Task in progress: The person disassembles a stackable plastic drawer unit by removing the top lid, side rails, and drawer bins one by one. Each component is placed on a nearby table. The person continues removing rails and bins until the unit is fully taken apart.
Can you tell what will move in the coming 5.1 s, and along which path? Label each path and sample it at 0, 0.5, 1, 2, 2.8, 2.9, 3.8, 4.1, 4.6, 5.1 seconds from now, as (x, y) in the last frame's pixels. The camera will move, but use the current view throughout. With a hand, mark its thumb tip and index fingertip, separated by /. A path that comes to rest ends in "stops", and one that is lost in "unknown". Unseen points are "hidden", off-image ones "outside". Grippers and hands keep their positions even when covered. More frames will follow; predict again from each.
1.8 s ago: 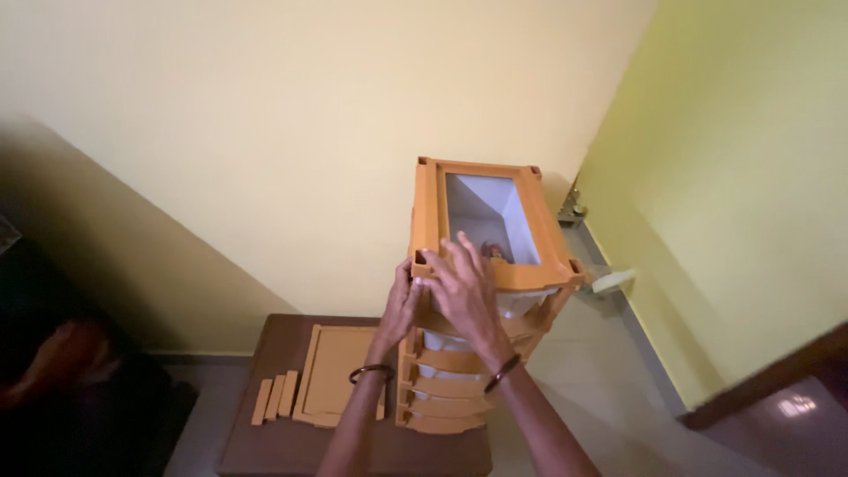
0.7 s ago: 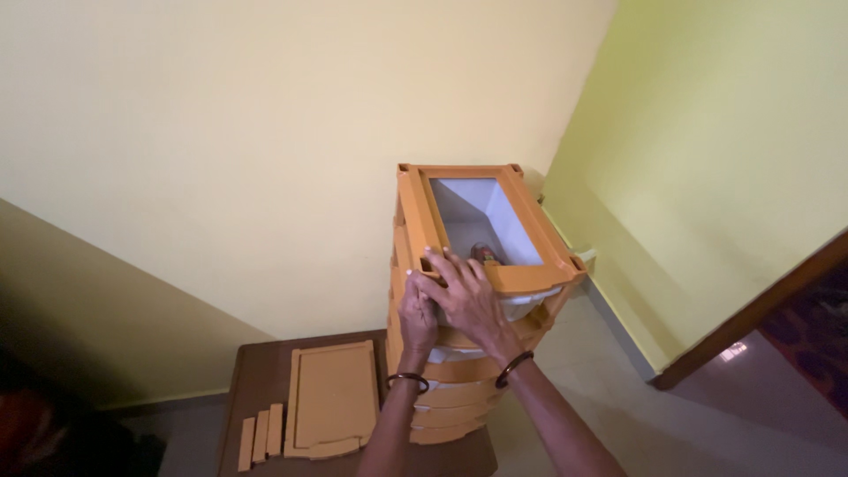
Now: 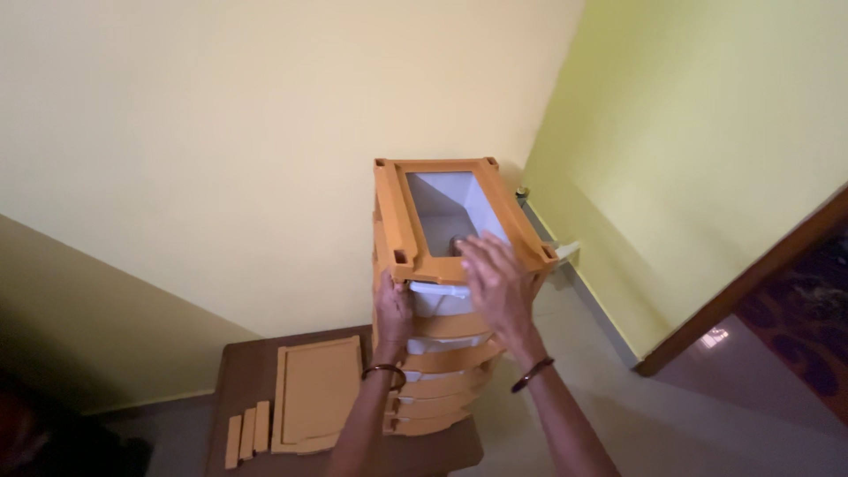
orange open rectangular frame: (453, 219) (451, 218) (452, 220) (452, 212) (451, 186) (449, 183) (460, 175) (447, 203) (361, 284) (285, 389)
orange plastic rail: hidden hidden hidden hidden hidden hidden hidden hidden (422, 151) (304, 253)
left hand: (399, 281)/(404, 270) (388, 275)/(390, 262) (394, 227)/(374, 232) (394, 226)/(386, 227) (377, 192)/(375, 198) (375, 182)/(374, 188) (392, 211)/(365, 182) (374, 257)/(337, 223) (306, 340)/(251, 312) (261, 393)/(228, 373)
right hand: (467, 264)/(462, 246) (519, 223)/(524, 206) (510, 216)/(505, 218) (511, 202)/(503, 206) (520, 165)/(510, 169) (520, 162)/(510, 167) (538, 179)/(518, 160) (531, 210)/(511, 184) (460, 302)/(442, 257) (375, 420)/(360, 383)

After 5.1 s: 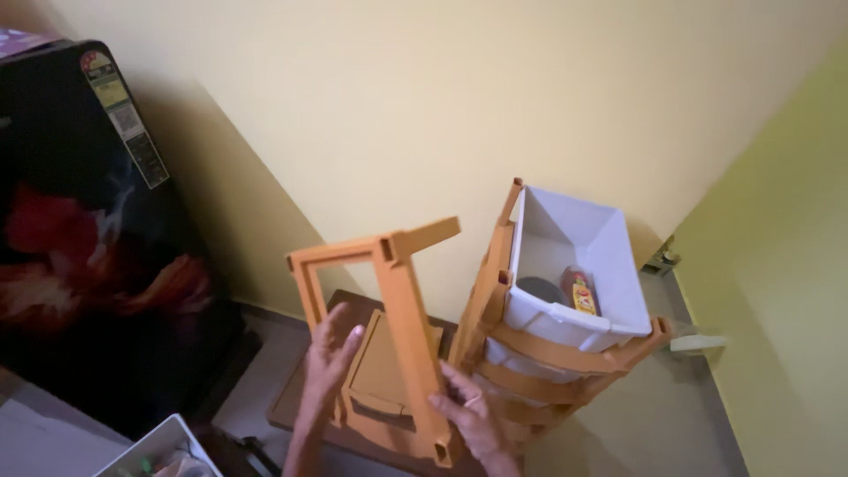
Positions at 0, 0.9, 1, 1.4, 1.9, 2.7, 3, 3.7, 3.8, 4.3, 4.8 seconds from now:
orange open rectangular frame: (374, 338) (341, 411) (340, 408) (322, 403) (313, 405) (347, 383) (365, 389) (364, 406) (366, 405) (382, 396) (382, 375)
orange plastic rail: (427, 236) (406, 379) (412, 393) (407, 402) (427, 403) (424, 435) (429, 450) (434, 443) (433, 448) (426, 438) (418, 413)
left hand: (357, 332)/(340, 306) (375, 398)/(376, 394) (383, 406)/(381, 397) (382, 417)/(376, 404) (341, 407)/(344, 402) (313, 355)/(325, 351) (300, 421)/(292, 419) (322, 459)/(322, 454) (321, 457)/(321, 450) (334, 449)/(332, 431) (342, 425)/(333, 410)
right hand: (432, 398)/(431, 362) (432, 397)/(436, 381) (435, 377)/(429, 370) (422, 358)/(417, 378) (416, 375)/(424, 373) (408, 445)/(419, 426) (413, 441)/(424, 421) (419, 441)/(428, 427) (420, 446)/(429, 431) (423, 459)/(439, 435) (417, 426)/(429, 407)

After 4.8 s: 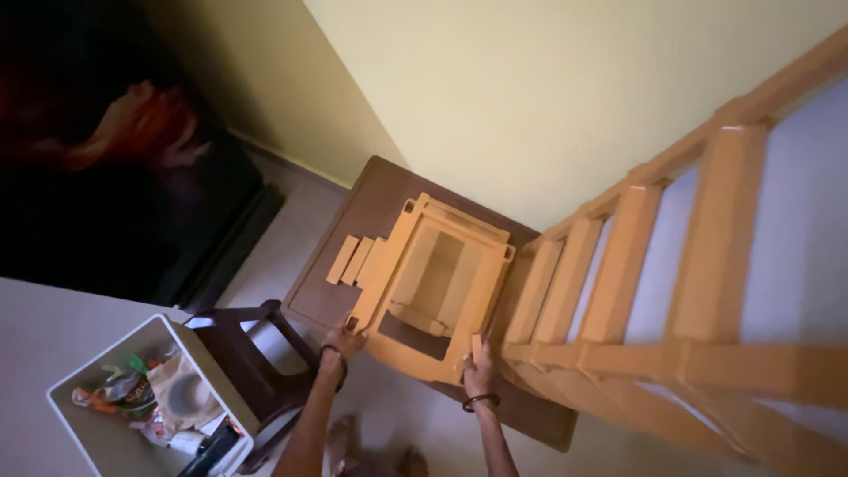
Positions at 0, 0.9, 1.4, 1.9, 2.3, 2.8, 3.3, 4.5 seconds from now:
orange open rectangular frame: (432, 288) (437, 256) (447, 250) stops
orange plastic rail: (477, 347) (470, 311) (463, 327) (373, 322) (363, 263) (370, 252) stops
left hand: (370, 325)/(360, 303) (386, 298)/(374, 279) (391, 296)/(381, 274) (366, 321)/(370, 328) (364, 294)/(362, 282) (356, 284)/(354, 270) (394, 355)/(397, 346) (569, 337)/(569, 317)
right hand: (466, 346)/(482, 324) (468, 320)/(483, 305) (455, 337)/(476, 326) (371, 336)/(382, 318) (361, 293)/(374, 279) (365, 344)/(366, 330) (390, 370)/(393, 352) (578, 374)/(575, 350)

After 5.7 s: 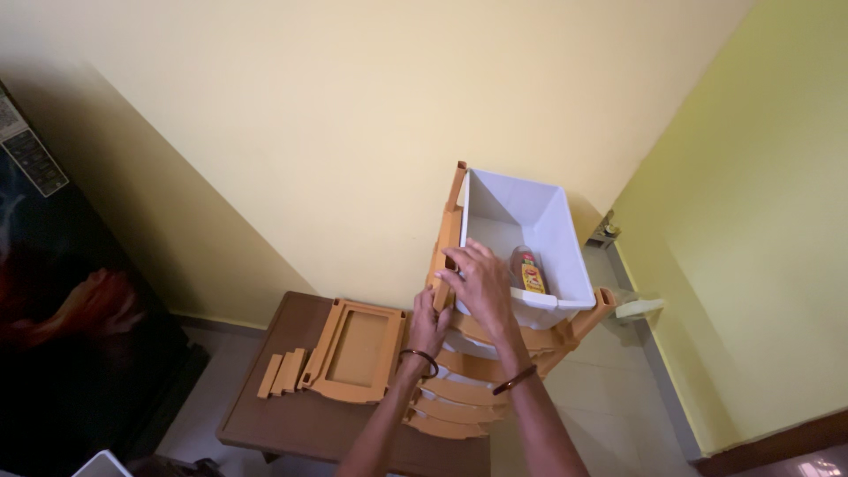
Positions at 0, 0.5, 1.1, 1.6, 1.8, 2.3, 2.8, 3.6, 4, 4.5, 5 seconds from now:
orange plastic rail: (444, 284) (443, 284) (443, 286) (429, 300) (406, 334) (352, 386) (314, 413) (274, 420) (288, 390) (287, 371) (287, 371)
left hand: (448, 308)/(433, 287) (449, 308)/(435, 288) (447, 308)/(436, 289) (438, 321)/(423, 302) (401, 361)/(395, 331) (354, 417)/(348, 402) (322, 444)/(316, 433) (280, 453)/(278, 454) (290, 425)/(288, 421) (287, 439)/(288, 433) (333, 443)/(335, 430)
right hand: (437, 274)/(447, 253) (437, 276)/(449, 252) (436, 276)/(446, 255) (429, 296)/(434, 269) (404, 324)/(411, 298) (353, 376)/(367, 351) (321, 443)/(322, 431) (281, 456)/(284, 448) (290, 432)/(293, 422) (306, 445)/(308, 442) (339, 439)/(338, 428)

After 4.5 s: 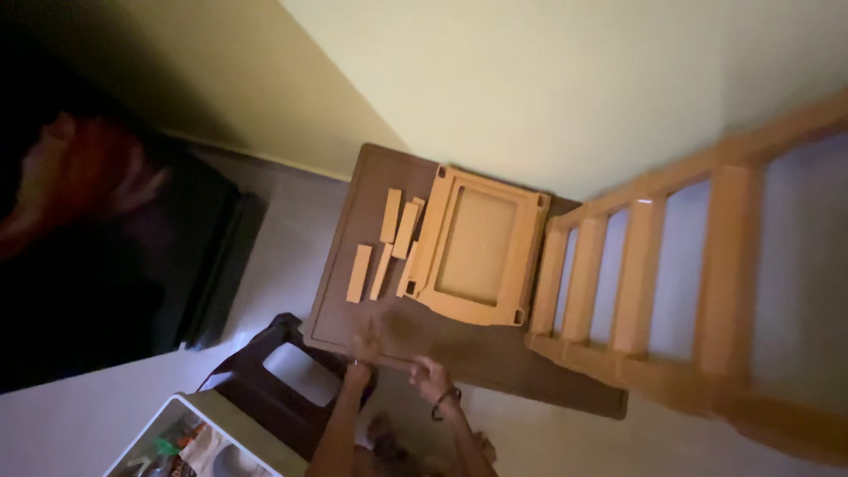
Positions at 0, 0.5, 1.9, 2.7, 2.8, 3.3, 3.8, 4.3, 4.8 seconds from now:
left hand: (377, 338)/(376, 328) (452, 379)/(451, 361) outside outside outside outside outside outside outside
right hand: (407, 360)/(406, 351) (468, 391)/(462, 371) outside outside outside outside outside outside outside/(805, 456)

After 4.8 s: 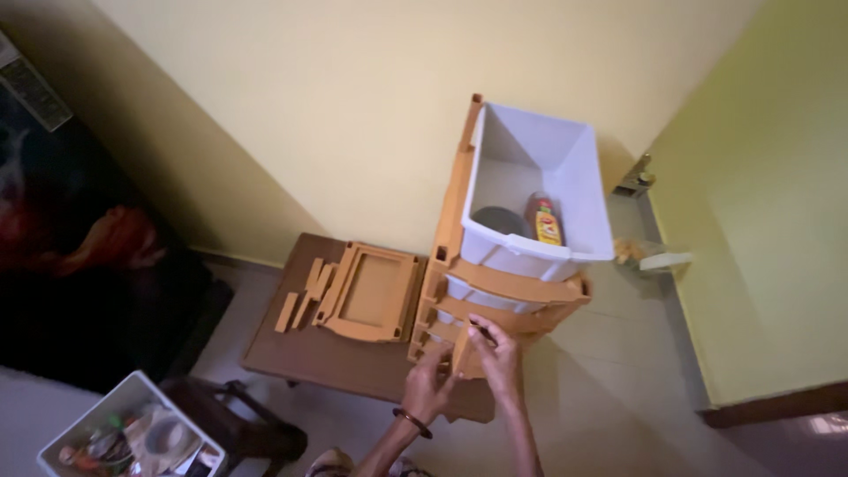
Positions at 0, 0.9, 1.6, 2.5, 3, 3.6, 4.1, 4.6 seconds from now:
orange plastic rail: (465, 347) (345, 348) (305, 358) (303, 338) (301, 329) (300, 320) stops
left hand: (460, 377)/(451, 345) (349, 378)/(341, 360) (316, 383)/(310, 377) (308, 363)/(305, 362) (306, 349)/(299, 340) (321, 363)/(323, 360) (360, 354)/(362, 345) (395, 347)/(399, 333)
right hand: (472, 331)/(474, 316) (355, 373)/(359, 358) (313, 382)/(319, 374) (311, 362)/(308, 354) (309, 350)/(311, 338) (322, 371)/(324, 360) (356, 354)/(357, 345) (395, 346)/(395, 332)

